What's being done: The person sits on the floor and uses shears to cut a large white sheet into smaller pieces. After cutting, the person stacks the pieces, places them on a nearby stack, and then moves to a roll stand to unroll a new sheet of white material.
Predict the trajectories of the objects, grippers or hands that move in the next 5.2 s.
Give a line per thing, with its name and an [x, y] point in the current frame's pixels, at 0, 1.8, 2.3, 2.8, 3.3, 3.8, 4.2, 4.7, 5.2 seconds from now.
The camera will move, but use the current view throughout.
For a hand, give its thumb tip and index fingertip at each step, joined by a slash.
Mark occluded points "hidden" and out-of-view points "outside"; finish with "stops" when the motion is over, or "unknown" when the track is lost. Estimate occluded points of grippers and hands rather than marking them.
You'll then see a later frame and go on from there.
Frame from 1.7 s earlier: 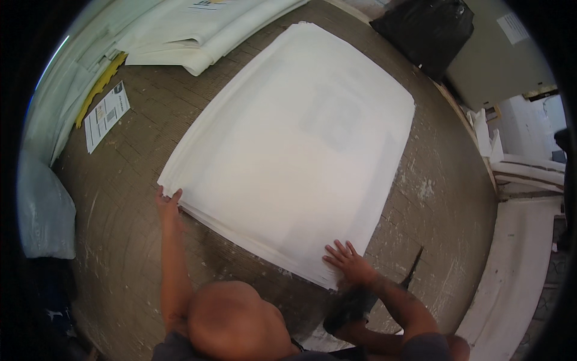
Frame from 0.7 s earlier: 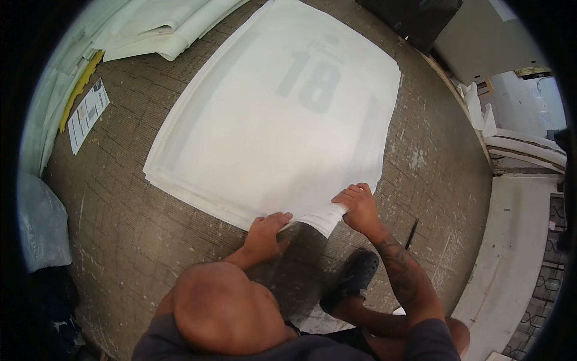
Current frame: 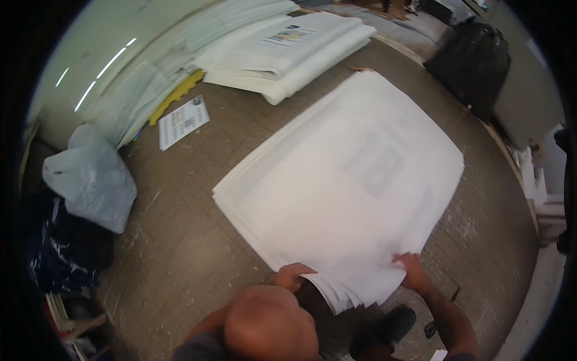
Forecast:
stack of large white printed sheets: [343, 190] [399, 216] [378, 207] [359, 211] [364, 213] [347, 182] [303, 284] hidden [208, 263]
left hand: [302, 277]/[312, 272] [339, 270]/[345, 235] [341, 259]/[341, 232] [289, 209]/[283, 206] [316, 238]/[301, 224] [355, 221]/[356, 215] outside/[270, 346] unknown
right hand: [391, 276]/[390, 257] [470, 269]/[467, 269] [380, 278]/[385, 256] [410, 238]/[417, 233] [414, 238]/[411, 237] [408, 238]/[404, 215] [382, 326]/[372, 316] unknown

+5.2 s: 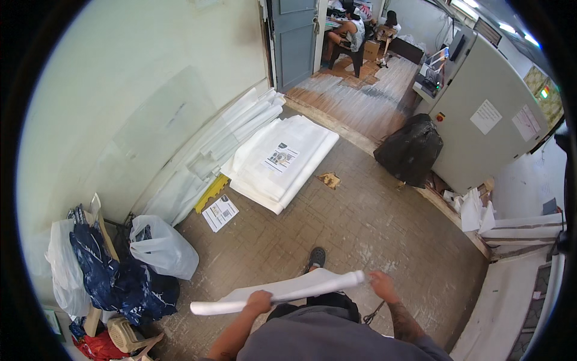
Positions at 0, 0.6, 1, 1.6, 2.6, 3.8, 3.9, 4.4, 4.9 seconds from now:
stack of large white printed sheets: [281, 292] [253, 254] [250, 233] [241, 220] [249, 180] [278, 165] stops
roll of masking tape: hidden hidden hidden [280, 154] [296, 168] [294, 154] [286, 162] [240, 203] [234, 211]
left hand: [270, 305]/[270, 301] [253, 271]/[244, 273] [256, 247]/[249, 253] [255, 217]/[250, 222] [246, 159]/[242, 160] [304, 173]/[306, 179] [295, 181]/[296, 187] [259, 207]/[260, 213] [256, 212]/[259, 215]
right hand: [371, 282]/[371, 277] [381, 211]/[380, 214] [363, 191]/[365, 196] [301, 173]/[298, 172] [303, 187]/[303, 187] [315, 173]/[312, 174] [305, 177]/[301, 179] [249, 195]/[250, 196] [230, 216]/[236, 208]

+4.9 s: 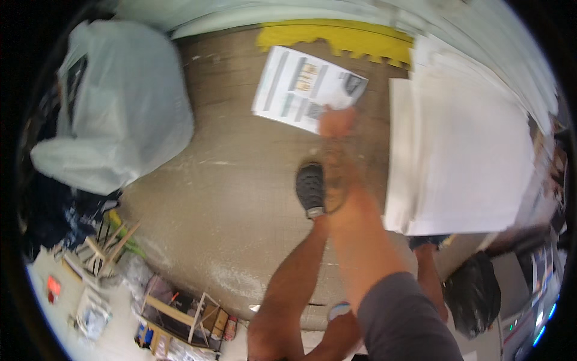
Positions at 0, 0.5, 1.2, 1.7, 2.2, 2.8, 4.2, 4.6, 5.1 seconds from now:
printed job order sheet: [307, 90] [460, 173] [488, 173] [488, 173] [488, 173] [488, 173] [488, 173] [488, 173] [479, 165]
roll of masking tape: [340, 313] [409, 309] [470, 295] [506, 328] outside outside [498, 321] [493, 326] [485, 303]
left hand: [362, 325]/[359, 316] [381, 307]/[385, 301] [432, 292]/[430, 280] [463, 318]/[466, 308] [453, 360]/[469, 353] [445, 326]/[448, 329] [452, 296]/[449, 292] [466, 189]/[457, 160] [448, 152]/[442, 140]
right hand: [322, 104]/[348, 105] [470, 184]/[480, 176] [477, 226]/[487, 213] [472, 313]/[475, 304] [468, 336]/[461, 338] [439, 347]/[456, 320] [461, 308]/[459, 304] [452, 323]/[453, 322] [450, 306]/[448, 306]

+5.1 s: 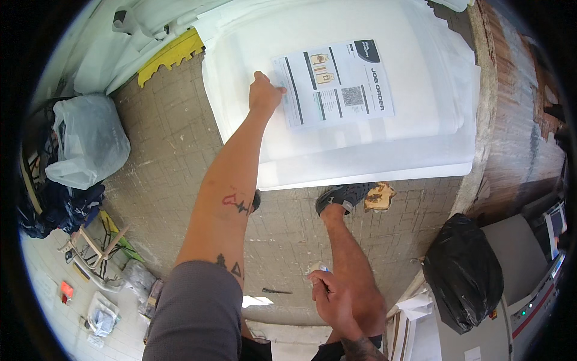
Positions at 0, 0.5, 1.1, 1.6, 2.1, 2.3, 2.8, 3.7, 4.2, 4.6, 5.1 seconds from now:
roll of masking tape: [318, 275] [319, 272] [306, 270] [257, 278] [265, 278] [274, 273] [289, 282] [293, 292] [323, 272] [408, 210] [399, 68]
left hand: [281, 89]/[265, 82] [269, 95]/[248, 104] [307, 211]/[304, 206] [244, 267]/[244, 263] [240, 272]/[222, 242] [264, 284]/[262, 265] [266, 281]/[269, 277] [258, 257]/[259, 254] [295, 282]/[293, 241] [285, 251]/[273, 220] [288, 236]/[287, 222]
right hand: [316, 280]/[311, 279] [317, 278]/[311, 278] [297, 280]/[304, 253] [253, 286]/[269, 256] [262, 279]/[263, 257] [262, 288]/[261, 255] [281, 279]/[281, 273] [272, 305]/[276, 298] [305, 283]/[314, 268] [386, 209]/[406, 197] [381, 74]/[396, 63]

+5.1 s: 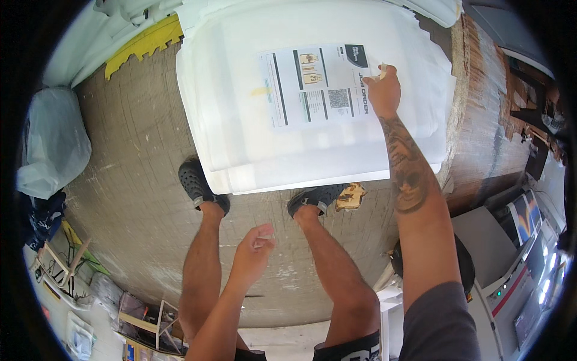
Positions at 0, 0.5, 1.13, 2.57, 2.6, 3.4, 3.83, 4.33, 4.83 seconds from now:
roll of masking tape: [384, 74] [403, 88] [404, 89] [261, 344] [279, 341] [248, 351] outside [104, 130] [104, 130]
right hand: [366, 79]/[382, 69] [364, 80]/[397, 73] [367, 78]/[397, 72] [269, 351]/[279, 332] [285, 347]/[296, 330] [253, 355]/[251, 351] outside [205, 350]/[205, 346] [169, 349]/[172, 345]

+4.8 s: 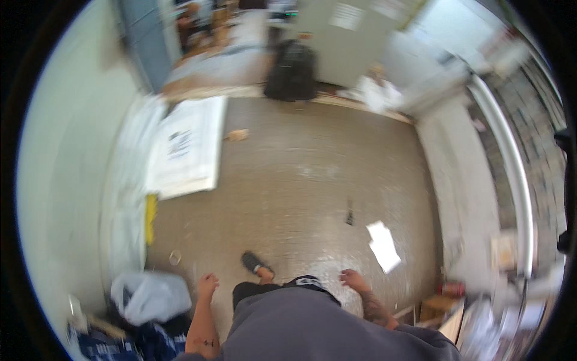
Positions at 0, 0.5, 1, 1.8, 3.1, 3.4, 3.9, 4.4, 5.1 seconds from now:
black-handled shears: [350, 213] [350, 213] [350, 213] [350, 213] [444, 220] [442, 197] [423, 146] [409, 104] [397, 5]
white paper offcuts: [383, 246] [383, 246] [383, 246] [383, 246] [440, 207] [455, 202] [446, 143] [408, 99] [358, 94]
left hand: [214, 277]/[214, 276] [266, 276]/[266, 276] [284, 274]/[281, 276] [344, 221]/[340, 218] [440, 223]/[440, 220] [440, 203]/[432, 202] [425, 148]/[425, 153] [405, 104]/[406, 109] [353, 102]/[350, 107]
right hand: [343, 277]/[342, 274] [357, 348]/[354, 349] [357, 339]/[352, 340] [386, 289]/[385, 290] [444, 224]/[442, 219] [449, 206]/[450, 201] [445, 155]/[443, 153] [423, 115]/[419, 113] [405, 15]/[402, 12]

